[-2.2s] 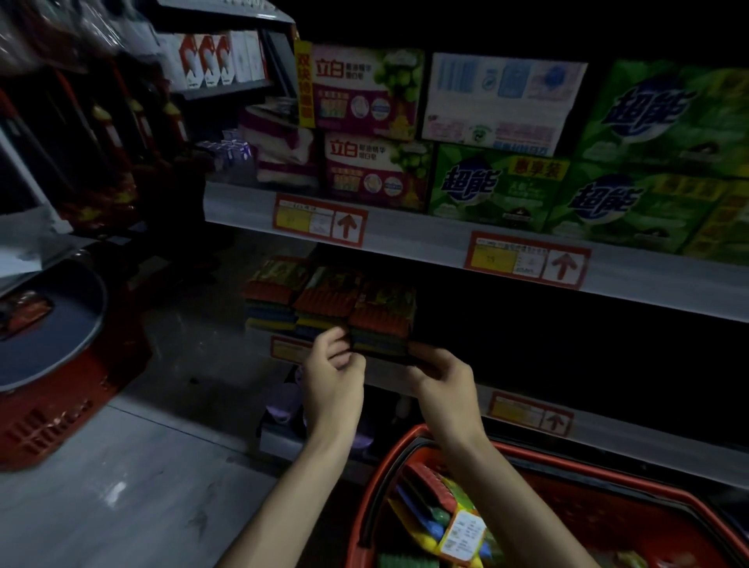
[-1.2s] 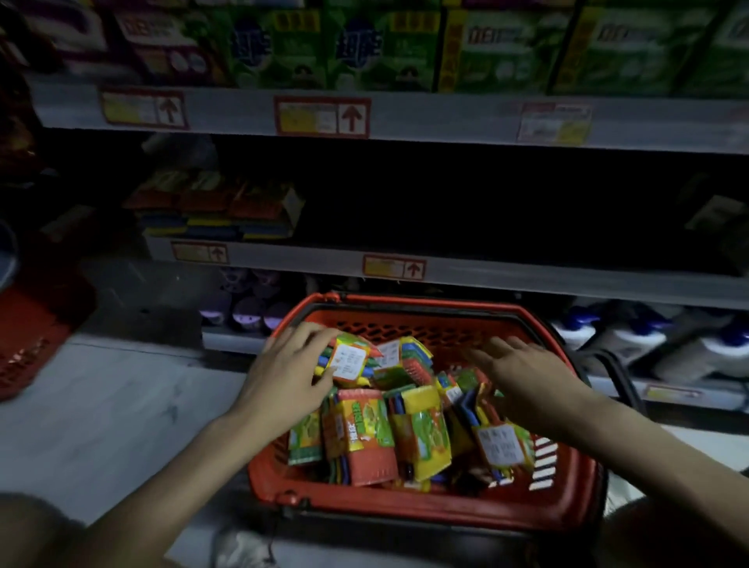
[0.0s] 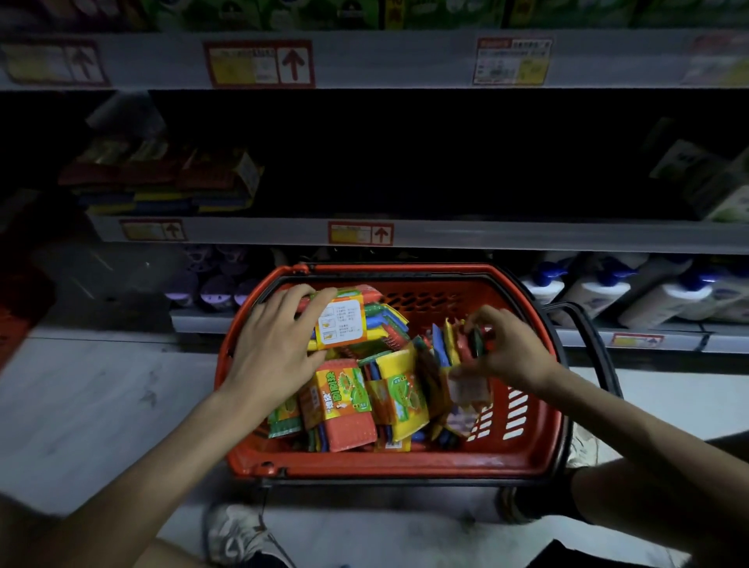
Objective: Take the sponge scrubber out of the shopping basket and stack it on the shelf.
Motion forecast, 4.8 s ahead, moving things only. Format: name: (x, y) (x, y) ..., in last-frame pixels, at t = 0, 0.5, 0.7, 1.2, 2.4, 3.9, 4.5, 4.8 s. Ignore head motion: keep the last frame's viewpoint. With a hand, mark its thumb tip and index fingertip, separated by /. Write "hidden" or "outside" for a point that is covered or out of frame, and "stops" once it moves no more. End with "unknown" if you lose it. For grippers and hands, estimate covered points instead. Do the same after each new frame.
red-faced multicolor sponge pack: (341, 319) (333, 308) (339, 314) (372, 308) (271, 271) (271, 250) (281, 224) (283, 203)
red-faced multicolor sponge pack: (338, 404) (338, 404) (338, 404) (338, 404) (312, 395) (363, 294) (327, 336) (314, 337)
left hand: (319, 356)/(325, 289) (316, 344)/(308, 279) (318, 353)/(306, 288) (364, 362)/(346, 306) (238, 282)/(233, 294) (245, 260)/(242, 268) (254, 247)/(252, 260) (253, 220)/(246, 225)
right hand: (452, 379)/(469, 337) (453, 358)/(448, 331) (362, 383)/(365, 369) (380, 291)/(379, 297) (310, 424)/(325, 409) (360, 267)/(368, 242) (314, 324)/(308, 245) (302, 317)/(303, 236)

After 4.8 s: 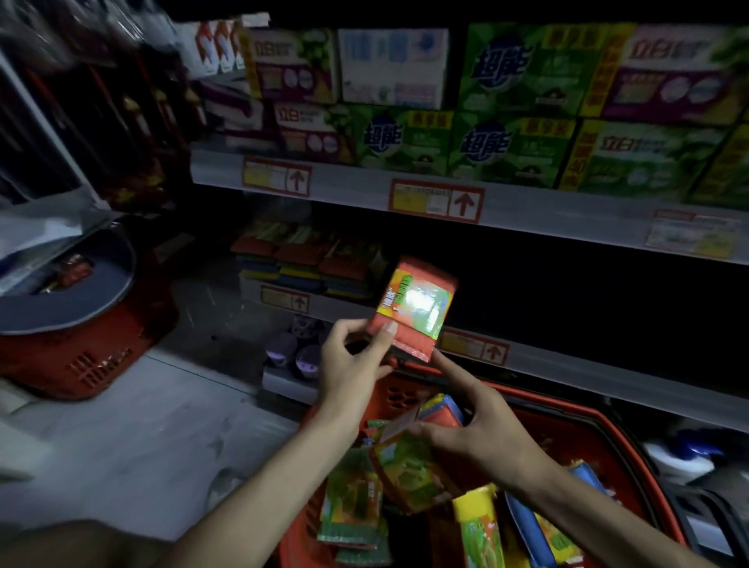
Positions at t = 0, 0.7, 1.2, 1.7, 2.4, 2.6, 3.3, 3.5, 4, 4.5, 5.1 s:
red-faced multicolor sponge pack: (413, 308) (406, 267) (403, 276) stops
red-faced multicolor sponge pack: (419, 454) (400, 368) (395, 372) (397, 375) (496, 402) (544, 405) (536, 396) (528, 390) (477, 369) (496, 355) (489, 318)
left hand: (389, 322)/(378, 323) (376, 311)/(369, 286) (375, 305)/(362, 285) (366, 310)/(368, 291) (405, 344)/(417, 334) (442, 355)/(443, 351) (525, 416)/(510, 394) (515, 401)/(500, 378) (478, 338)/(448, 322) (472, 378)/(438, 354) (468, 363)/(463, 324)
right hand: (415, 432)/(429, 346) (388, 340)/(431, 283) (380, 343)/(426, 291) (385, 347)/(424, 291) (491, 357)/(487, 334) (568, 352)/(549, 348) (584, 340)/(543, 340) (573, 349)/(535, 354) (517, 409)/(531, 386) (532, 396)/(538, 395) (516, 357)/(515, 357)

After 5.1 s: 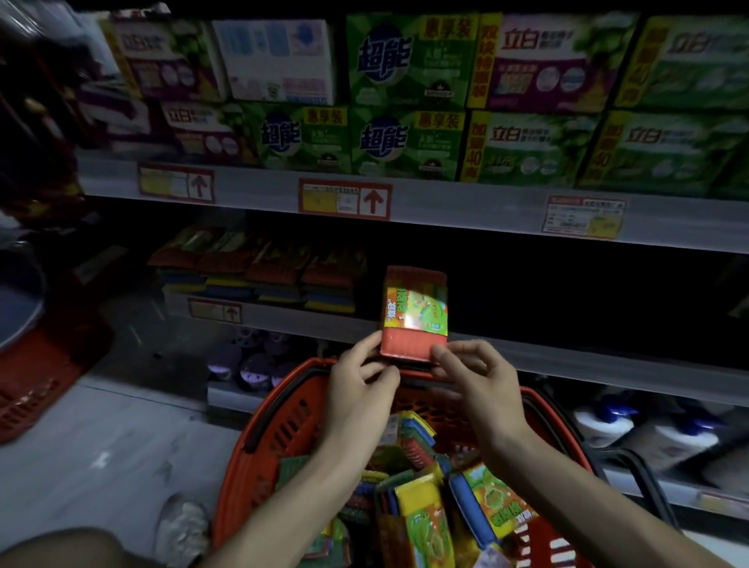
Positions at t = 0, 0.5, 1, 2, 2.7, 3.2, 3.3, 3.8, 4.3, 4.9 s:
red-faced multicolor sponge pack: (414, 314) (398, 277) (394, 279) (386, 280) stops
red and yellow-faced sponge pack: outside outside outside outside outside outside outside outside outside (438, 493)
yellow-faced multicolor sponge pack: (415, 519) (415, 519) (415, 519) (415, 519) (415, 519) (415, 519) (415, 519) (423, 558) outside outside
left hand: (393, 362)/(388, 323) (374, 328)/(365, 286) (375, 325)/(352, 297) (353, 313)/(343, 291) (362, 358)/(370, 336) (381, 434)/(388, 410) (383, 463)/(387, 429) (382, 457)/(402, 403) (401, 460)/(406, 400) (394, 461)/(385, 405)
right hand: (440, 350)/(441, 350) (416, 337)/(421, 304) (402, 340)/(420, 303) (395, 335)/(407, 299) (403, 340)/(413, 304) (432, 442)/(425, 395) (440, 471)/(429, 425) (442, 563)/(419, 486) outside/(444, 525) (443, 486)/(454, 460)

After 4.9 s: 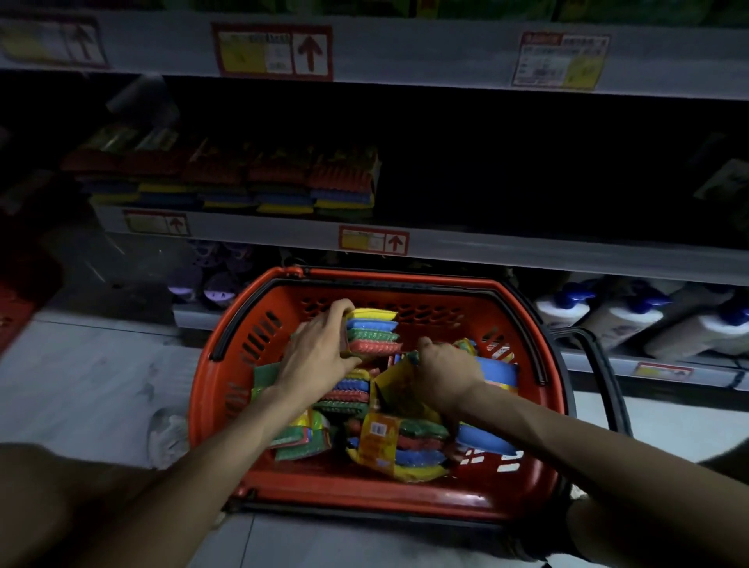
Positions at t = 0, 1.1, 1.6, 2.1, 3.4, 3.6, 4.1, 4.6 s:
red-faced multicolor sponge pack: (367, 333) (316, 306) (379, 313) (411, 316) (432, 270) (433, 242) (444, 207) (438, 176)
red and yellow-faced sponge pack: (407, 382) (422, 344) (483, 314) (540, 350) (544, 399) (526, 384) (480, 346) (446, 310)
left hand: (364, 357)/(352, 307) (306, 294)/(300, 281) (380, 287)/(385, 288) (409, 357)/(412, 283) (440, 282)/(375, 228) (430, 246)/(384, 234) (432, 231)/(416, 206) (404, 203)/(391, 187)
right hand: (411, 375)/(422, 353) (440, 391)/(441, 315) (480, 337)/(494, 265) (530, 289)/(513, 273) (479, 340)/(475, 286) (482, 323)/(473, 270) (461, 290)/(460, 251) (427, 260)/(442, 216)

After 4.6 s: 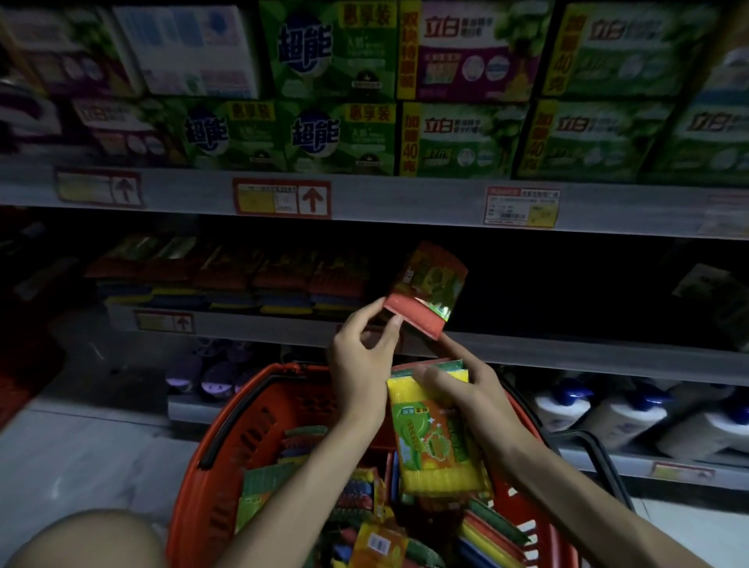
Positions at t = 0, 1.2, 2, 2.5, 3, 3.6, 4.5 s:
red-faced multicolor sponge pack: (425, 290) (400, 285) stops
red and yellow-faced sponge pack: (435, 431) (435, 388) (445, 395) (456, 397) (442, 370) (464, 343) (492, 305)
left hand: (395, 312)/(384, 296) (373, 318)/(357, 293) (363, 328)/(364, 302) (403, 378)/(417, 410) (420, 384)/(422, 381) (450, 359)/(428, 345) (458, 341)/(469, 315)
right hand: (417, 374)/(431, 324) (402, 332)/(415, 312) (415, 341)/(443, 289) (435, 422)/(449, 339) (443, 461)/(437, 408) (506, 379)/(512, 373) (519, 352)/(525, 329)

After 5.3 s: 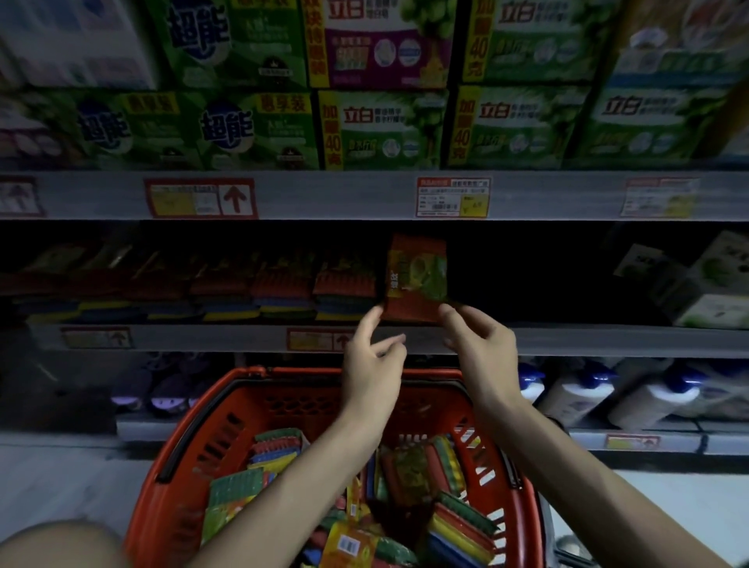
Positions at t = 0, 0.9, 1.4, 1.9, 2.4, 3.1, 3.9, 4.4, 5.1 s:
yellow-faced multicolor sponge pack: (357, 547) (357, 547) (357, 547) (357, 547) (351, 559) (395, 491) (362, 489) (363, 520) (338, 516)
green-faced multicolor sponge pack: (234, 506) (234, 506) (234, 506) (234, 506) (223, 552) (234, 527) (259, 537) (253, 545) outside
left hand: (400, 339)/(381, 302) (371, 326)/(373, 300) (363, 341)/(369, 322) (317, 438)/(326, 417) outside/(247, 465) (257, 496)/(275, 472) (296, 567)/(294, 451) (281, 528)/(303, 459) (277, 564)/(271, 469)
right hand: (443, 301)/(446, 298) (439, 316)/(437, 299) (429, 323)/(432, 299) (413, 407)/(399, 377) outside/(348, 513) (393, 453)/(389, 482) (401, 479)/(398, 453) (396, 518)/(350, 456) (333, 555)/(336, 453)

